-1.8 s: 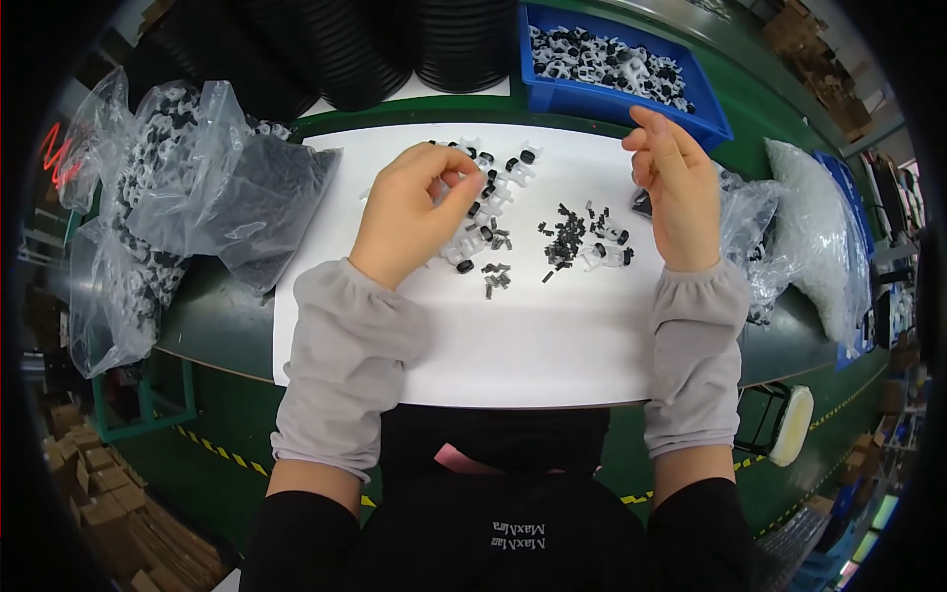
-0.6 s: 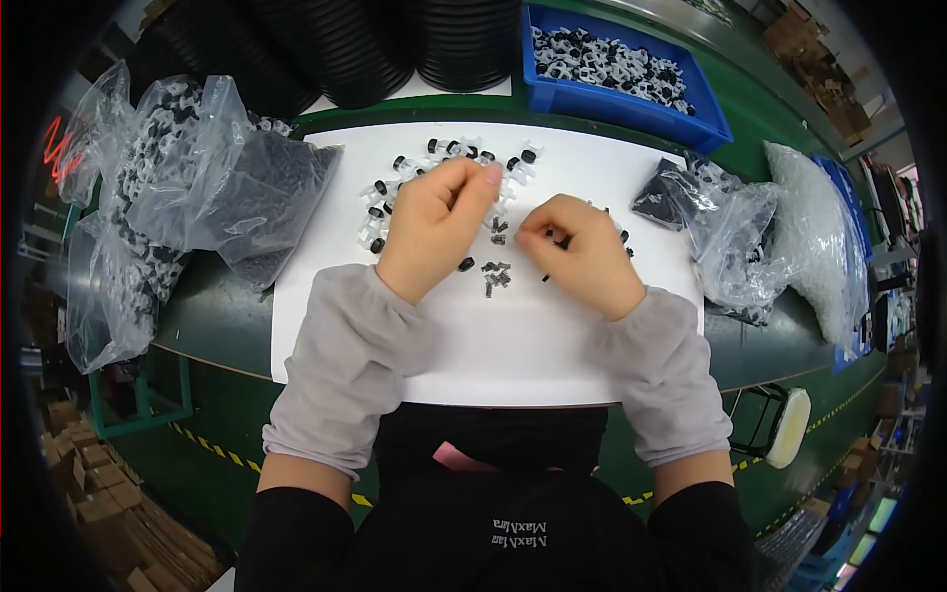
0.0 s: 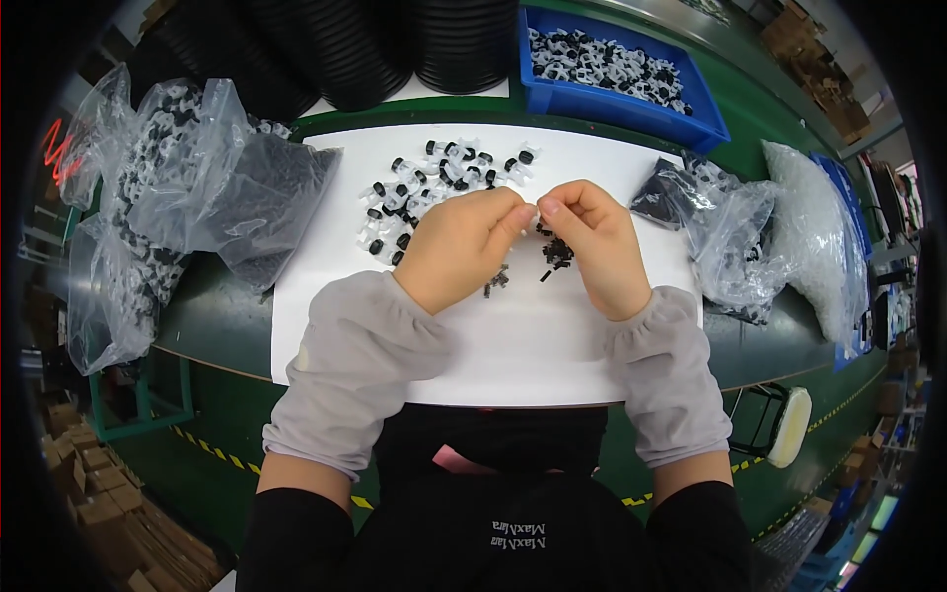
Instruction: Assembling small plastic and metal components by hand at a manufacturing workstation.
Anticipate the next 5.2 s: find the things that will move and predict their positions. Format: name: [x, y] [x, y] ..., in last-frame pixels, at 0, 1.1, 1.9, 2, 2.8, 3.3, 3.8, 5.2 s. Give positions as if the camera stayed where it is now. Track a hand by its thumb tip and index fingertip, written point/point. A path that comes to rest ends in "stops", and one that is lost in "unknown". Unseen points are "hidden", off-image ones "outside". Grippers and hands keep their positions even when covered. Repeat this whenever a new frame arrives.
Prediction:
white plastic part with black cap: [530, 216] [540, 206] [527, 199] [521, 188] [503, 178] [528, 211] [544, 217] hidden
left hand: [526, 217]/[518, 220] [513, 182]/[539, 208] [516, 199]/[527, 205] [514, 197]/[526, 201] [490, 185]/[501, 191] [528, 229]/[523, 212] [535, 234]/[515, 212] [456, 141]/[470, 168]
right hand: [547, 205]/[541, 211] [553, 227]/[556, 213] [575, 241]/[540, 206] [568, 226]/[545, 200] [547, 226]/[546, 220] [558, 231]/[566, 216] [552, 229]/[567, 210] [506, 223]/[514, 221]

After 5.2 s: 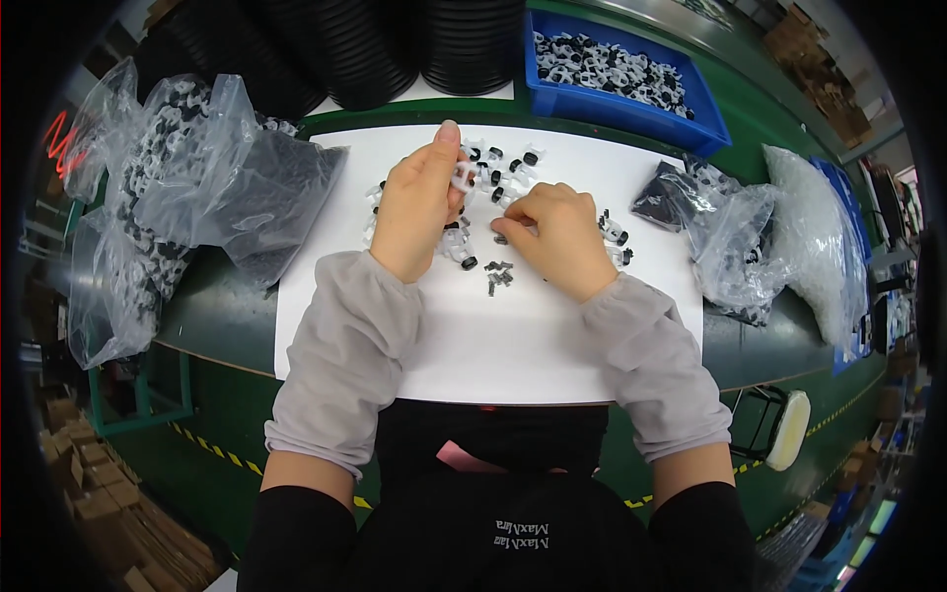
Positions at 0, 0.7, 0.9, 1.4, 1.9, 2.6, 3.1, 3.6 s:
white plastic part with black cap: [462, 176] [501, 218] [514, 211] [525, 206] [541, 194] [518, 191] [509, 178] [511, 187]
left hand: [461, 141]/[473, 167] [505, 182]/[503, 207] [509, 179]/[515, 216] [509, 178]/[530, 207] [517, 189]/[536, 194] [519, 199]/[525, 193] [492, 177]/[515, 181] [502, 189]/[519, 197]
right hand: [508, 223]/[516, 221] [538, 215]/[539, 208] [531, 216]/[535, 204] [548, 220]/[551, 210] [555, 220]/[556, 199] [567, 230]/[545, 198] [571, 208]/[573, 206] [583, 187]/[576, 179]

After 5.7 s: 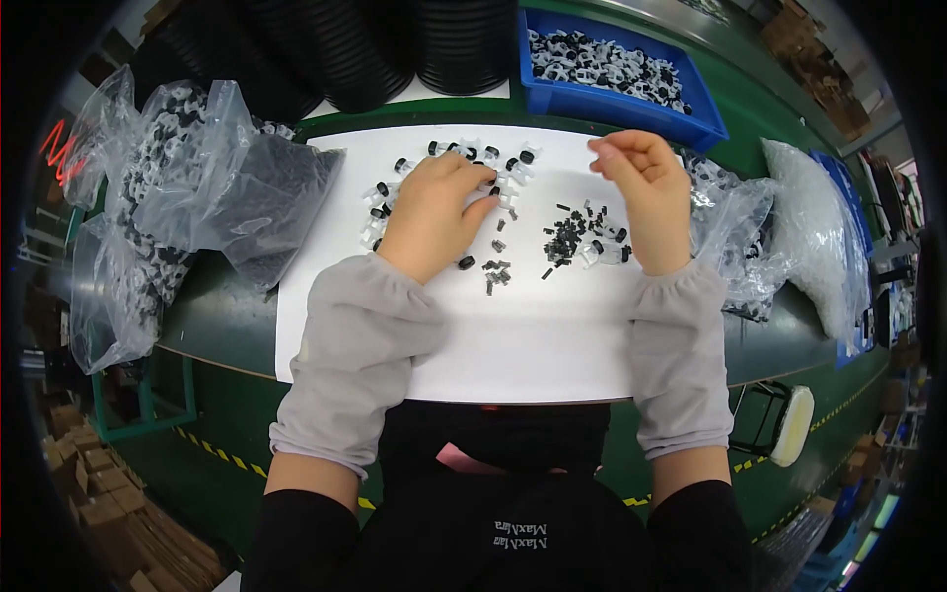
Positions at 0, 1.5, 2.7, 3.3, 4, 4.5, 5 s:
white plastic part with black cap: [493, 189] hidden [527, 190] [485, 162] [511, 190] [527, 214] [534, 210]
left hand: [489, 197]/[487, 184] [509, 193]/[501, 212] [507, 177]/[526, 192] [477, 162]/[490, 172] [507, 200]/[515, 197] [535, 237]/[527, 214] [528, 226]/[523, 209]
right hand: [609, 147]/[608, 136] [543, 205]/[542, 200] [549, 232]/[529, 191] [553, 227]/[542, 209] [554, 225]/[554, 226] [556, 224]/[557, 205] [547, 230]/[551, 213]

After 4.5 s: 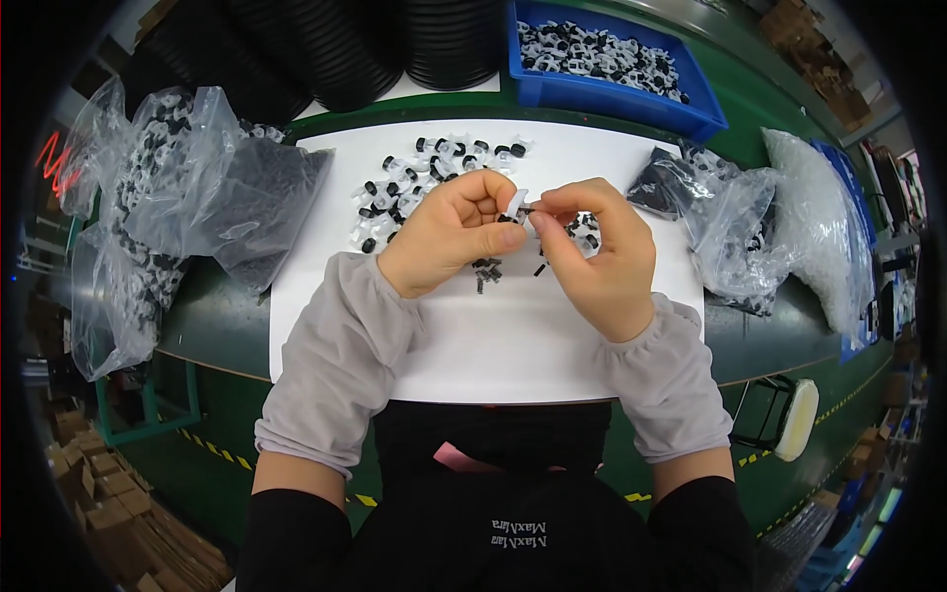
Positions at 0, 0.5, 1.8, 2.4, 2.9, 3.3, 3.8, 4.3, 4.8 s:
white plastic part with black cap: hidden hidden [461, 154] [475, 163] [519, 185] [514, 181] [506, 184] [508, 182] [511, 174]
left hand: [523, 234]/[515, 210] [516, 223]/[511, 205] [455, 133]/[466, 150] [455, 139]/[473, 157] [496, 166]/[515, 191] [492, 170]/[516, 186] [490, 183]/[512, 185] [486, 174]/[510, 179] [499, 180]/[508, 176]
right hand: [546, 219]/[546, 201] [536, 226]/[540, 208] [509, 221]/[506, 216] [501, 231]/[497, 223] [536, 206]/[535, 190] [537, 220]/[524, 188] [566, 226]/[514, 195] [559, 197]/[554, 173] [548, 218]/[524, 186]

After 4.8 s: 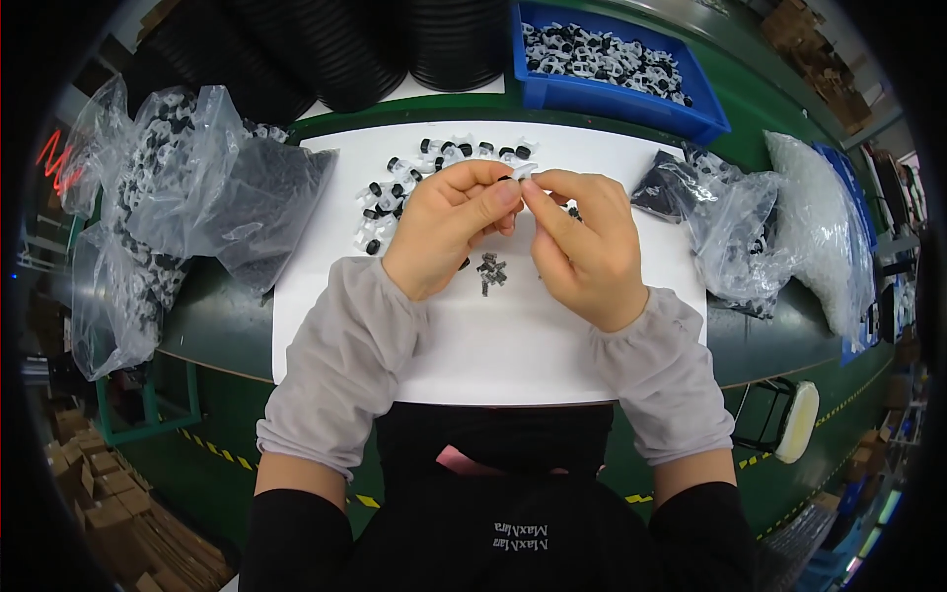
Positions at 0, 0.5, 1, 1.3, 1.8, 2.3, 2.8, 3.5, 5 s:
white plastic part with black cap: [518, 176] [506, 173] [508, 180] [523, 196] [527, 195] [535, 197] hidden hidden hidden
white plastic part with black cap: hidden hidden hidden hidden hidden hidden [491, 178] [510, 165] [507, 169]
left hand: [505, 182]/[514, 178] [494, 173]/[514, 185] [494, 180]/[516, 181] [517, 209]/[524, 194] [526, 215]/[522, 195] [501, 178]/[494, 164] [497, 189]/[497, 171] [489, 158]/[510, 158] [489, 163]/[503, 177]
right hand: [554, 221]/[531, 188] [579, 206]/[575, 197] [568, 217]/[566, 212] [559, 207]/[558, 204] [549, 211]/[550, 199] [565, 195]/[557, 201] [600, 154]/[594, 156] [576, 186]/[583, 179] [553, 221]/[535, 180]

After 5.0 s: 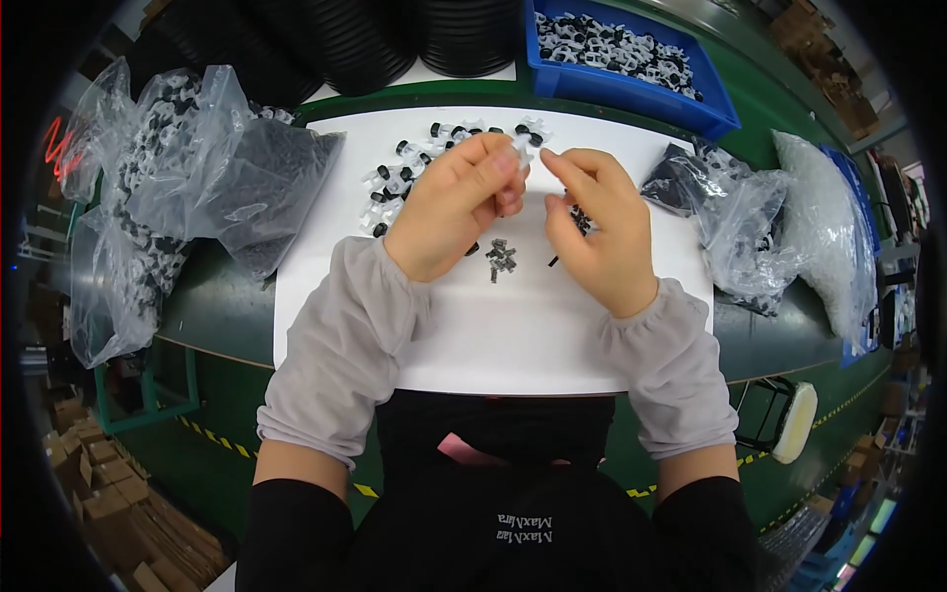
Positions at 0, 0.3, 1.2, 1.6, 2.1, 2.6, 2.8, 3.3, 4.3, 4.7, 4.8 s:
white plastic part with black cap: [519, 154] [497, 142] [542, 176] [546, 179] [547, 177] hidden hidden hidden hidden hidden hidden
white plastic part with black cap: [465, 246] [465, 246] [465, 246] [465, 246] [465, 246] [465, 246] [465, 246] [466, 252] [547, 227] stops
small black pin: hidden [569, 193] [548, 185] [552, 188] hidden hidden hidden hidden hidden hidden hidden
small metal spring: hidden hidden [524, 319] [524, 319] [524, 319] [524, 319] [524, 319] [560, 293] [546, 227] hidden hidden
left hand: [502, 147]/[514, 162] [467, 127]/[488, 159] [532, 180]/[537, 181] [544, 193]/[536, 184] [530, 180]/[529, 172] [470, 150]/[473, 153] [416, 202]/[419, 194] [476, 253]/[476, 228] [522, 215]/[547, 223] [526, 225]/[545, 222] [523, 225]/[541, 219]
right hand: [563, 208]/[547, 166] [581, 206]/[580, 199] [566, 195]/[560, 182] [564, 202]/[588, 192] [562, 195]/[569, 185] [612, 121]/[602, 132] [546, 313]/[550, 296] [562, 319]/[563, 310] [566, 242]/[569, 227] [561, 256]/[561, 232] [562, 264]/[555, 229]

